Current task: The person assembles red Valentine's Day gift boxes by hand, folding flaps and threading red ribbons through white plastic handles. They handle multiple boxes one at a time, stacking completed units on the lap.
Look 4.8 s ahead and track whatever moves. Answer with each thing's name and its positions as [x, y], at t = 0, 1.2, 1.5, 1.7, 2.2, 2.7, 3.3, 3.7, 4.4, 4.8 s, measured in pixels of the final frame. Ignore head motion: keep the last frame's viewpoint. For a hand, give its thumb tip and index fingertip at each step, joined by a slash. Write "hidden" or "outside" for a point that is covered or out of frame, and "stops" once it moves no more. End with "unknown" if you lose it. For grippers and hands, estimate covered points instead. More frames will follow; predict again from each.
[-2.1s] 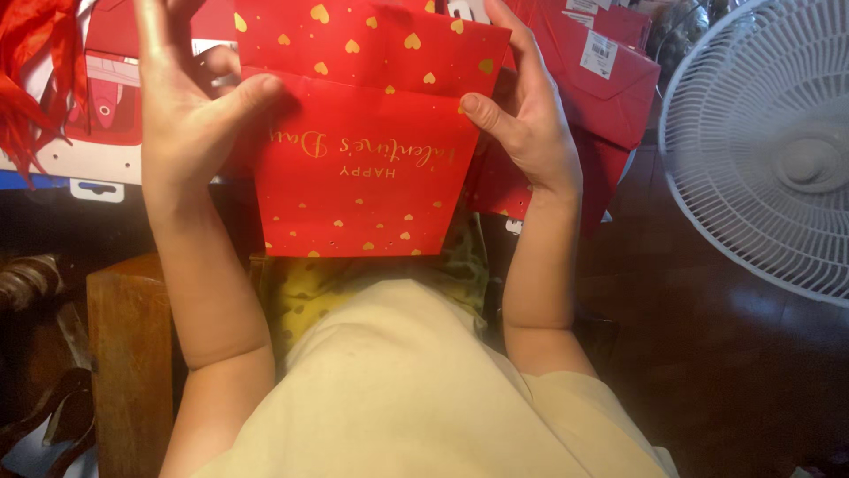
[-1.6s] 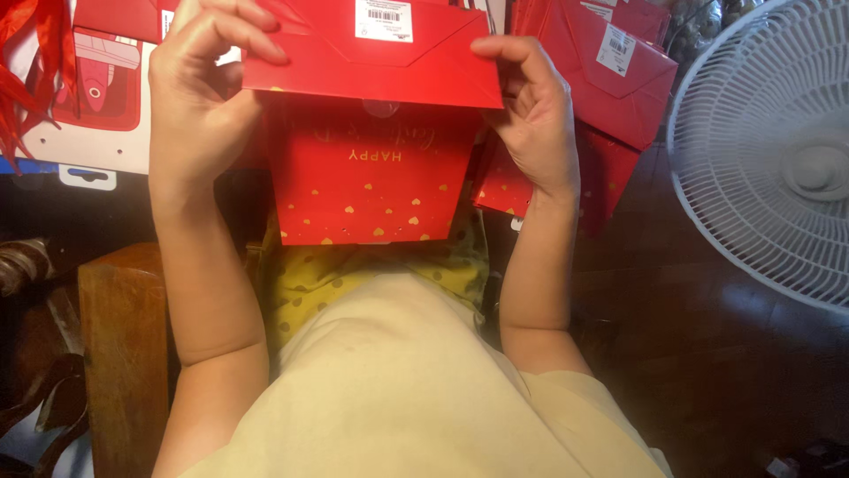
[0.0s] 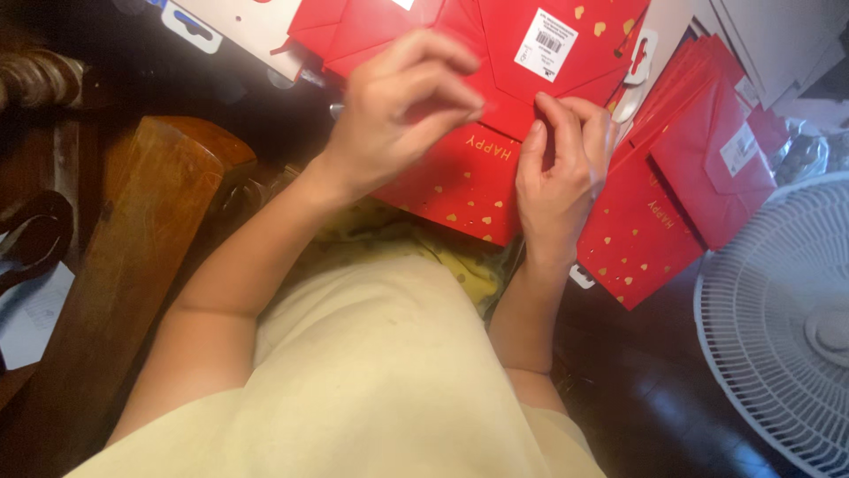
red Valentine gift bag: [491, 113] [509, 84] [509, 84] [509, 84] [504, 144] [558, 207] [613, 196] [676, 200] stops
right hand: [538, 124]/[543, 98] [255, 103]/[219, 75] [279, 120]/[249, 89] [411, 148]/[406, 126] [529, 213]/[580, 181] [609, 251]/[661, 236] [638, 212]/[717, 224] [642, 188]/[679, 169] [558, 133]/[581, 106] [559, 129]/[581, 103]

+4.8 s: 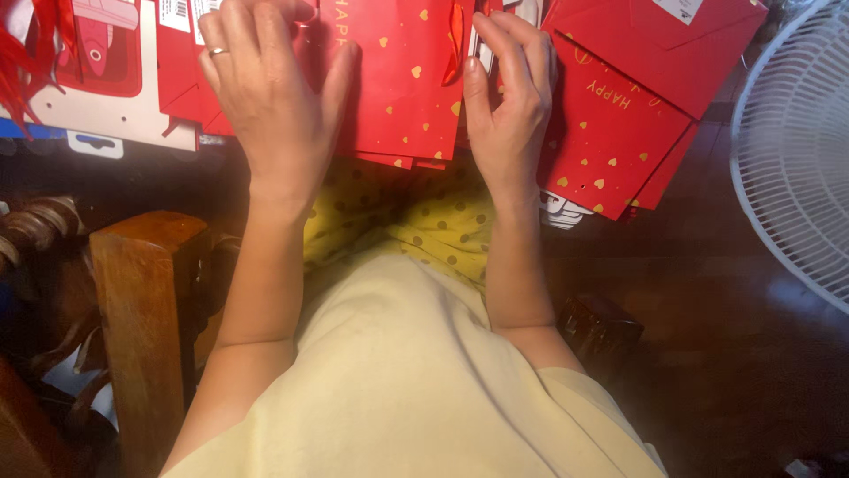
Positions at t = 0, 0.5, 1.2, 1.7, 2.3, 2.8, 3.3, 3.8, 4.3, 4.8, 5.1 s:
red Valentine gift bag: [338, 60] [338, 60] [338, 60] [338, 60] [338, 60] [338, 60] [338, 60] [307, 64] [308, 64] [305, 66] [318, 63]
red satin ribbon: [454, 44] [454, 44] [454, 44] [454, 44] [454, 44] [454, 44] [447, 40] [414, 36] [392, 34] [406, 35] [412, 41]
right hand: [474, 60]/[481, 22] [481, 46]/[489, 5] [485, 37]/outside [485, 39]/outside [487, 51]/[505, 3] [484, 70]/[498, 25] [429, 99]/[456, 67] [427, 117]/[449, 63] [436, 121]/[447, 63] [465, 105]/[485, 59] [474, 111]/[480, 93]

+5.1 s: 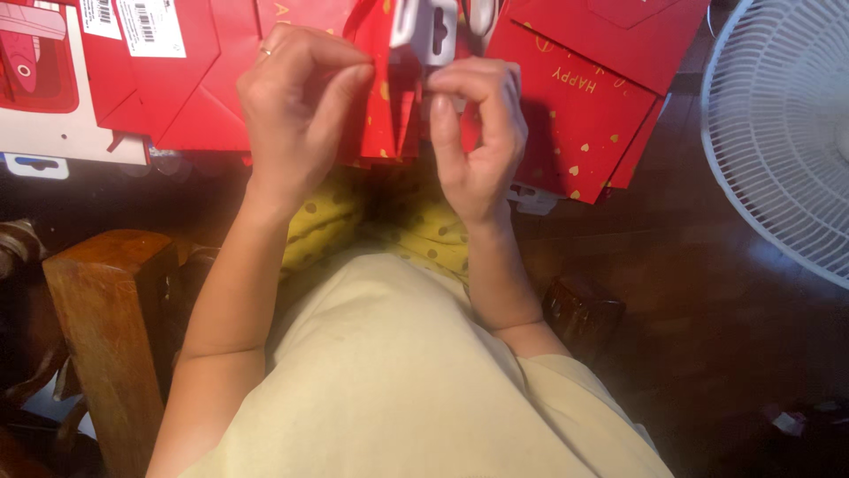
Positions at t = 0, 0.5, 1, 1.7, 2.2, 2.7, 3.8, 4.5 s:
red Valentine gift bag: [265, 53] [256, 58] [259, 56] [281, 54] [286, 54] [277, 55] [283, 57] [272, 54]
red satin ribbon: [361, 24] [354, 31] [356, 29] [332, 41] [385, 11] hidden [336, 18] [316, 20]
left hand: [364, 69]/[355, 68] [358, 79]/[348, 74] [360, 84]/[348, 76] [288, 36]/[275, 17] [367, 9]/outside unknown
right hand: [434, 95]/[438, 76] [377, 102]/[387, 69] [394, 92]/[396, 81] [445, 63]/[443, 37] [414, 28]/outside [419, 35]/[435, 5] [447, 49]/[431, 15] [390, 15]/outside

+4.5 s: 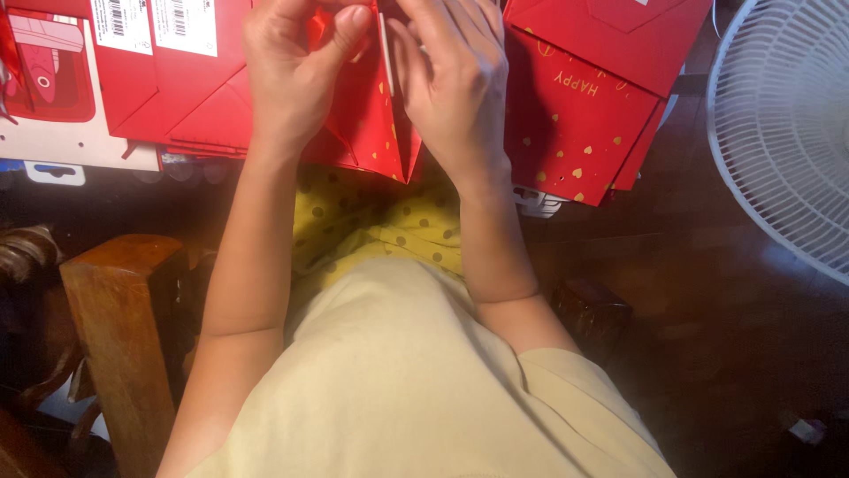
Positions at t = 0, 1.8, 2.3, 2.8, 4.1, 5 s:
red Valentine gift bag: [279, 60] [326, 23] [316, 35] [536, 31] [298, 58] [292, 55]
red satin ribbon: hidden hidden hidden hidden [412, 84] [364, 94]
right hand: [394, 21]/outside outside outside [558, 154]/[571, 113] [430, 96]/[424, 49] [428, 97]/[443, 46]

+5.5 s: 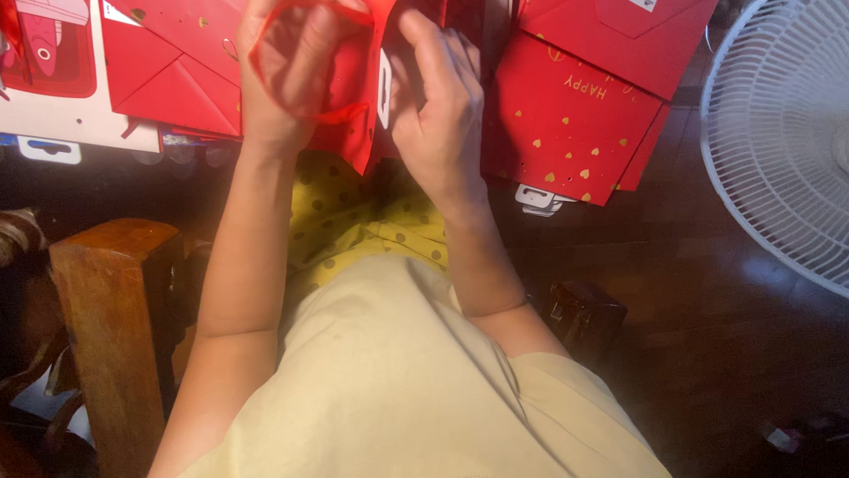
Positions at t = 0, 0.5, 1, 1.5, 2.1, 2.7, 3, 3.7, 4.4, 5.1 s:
red Valentine gift bag: [272, 33] [270, 35] [269, 38] [301, 36] [299, 39] [315, 43] [314, 44] [306, 42] [306, 41] [317, 43]
red satin ribbon: [272, 80] [251, 86] [259, 83] [278, 83] [367, 116] [237, 66] [348, 94] [332, 99] [320, 113] [334, 113]
left hand: [338, 10]/outside [348, 18]/[339, 0] [344, 15]/[339, 6] [330, 12]/outside [373, 110]/[366, 91] [290, 65]/[280, 57] [367, 115]/[357, 65] [379, 86]/[374, 74] [372, 94]/[368, 87] [367, 94]/[362, 93]
right hand: [398, 62]/[408, 19] [369, 44]/[381, 31] [386, 44]/[396, 35] [436, 40]/[426, 31] [434, 114]/[423, 52] [417, 101]/[435, 49] [416, 95]/[431, 51] [411, 102]/[415, 60] [416, 103]/[410, 73] [428, 104]/[429, 76]

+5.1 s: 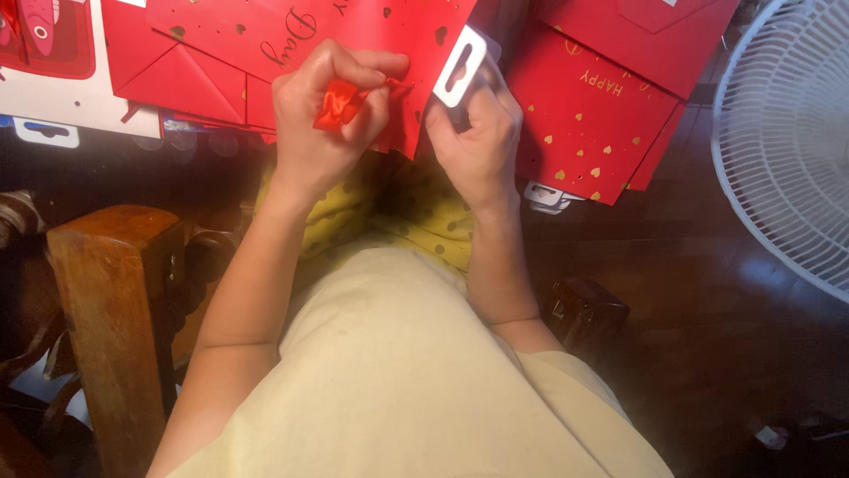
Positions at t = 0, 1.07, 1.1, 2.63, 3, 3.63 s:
red Valentine gift bag: [325, 29] [344, 5] [345, 4] [352, 0] [346, 14] [387, 31]
left hand: [376, 84]/[371, 83] [364, 88]/[349, 80] [376, 97]/[360, 87] unknown
right hand: [438, 97]/[440, 67] [396, 93]/[410, 55] [392, 94]/[404, 60] [475, 92]/[447, 56] [506, 56]/[499, 26] [505, 78]/[582, 22]

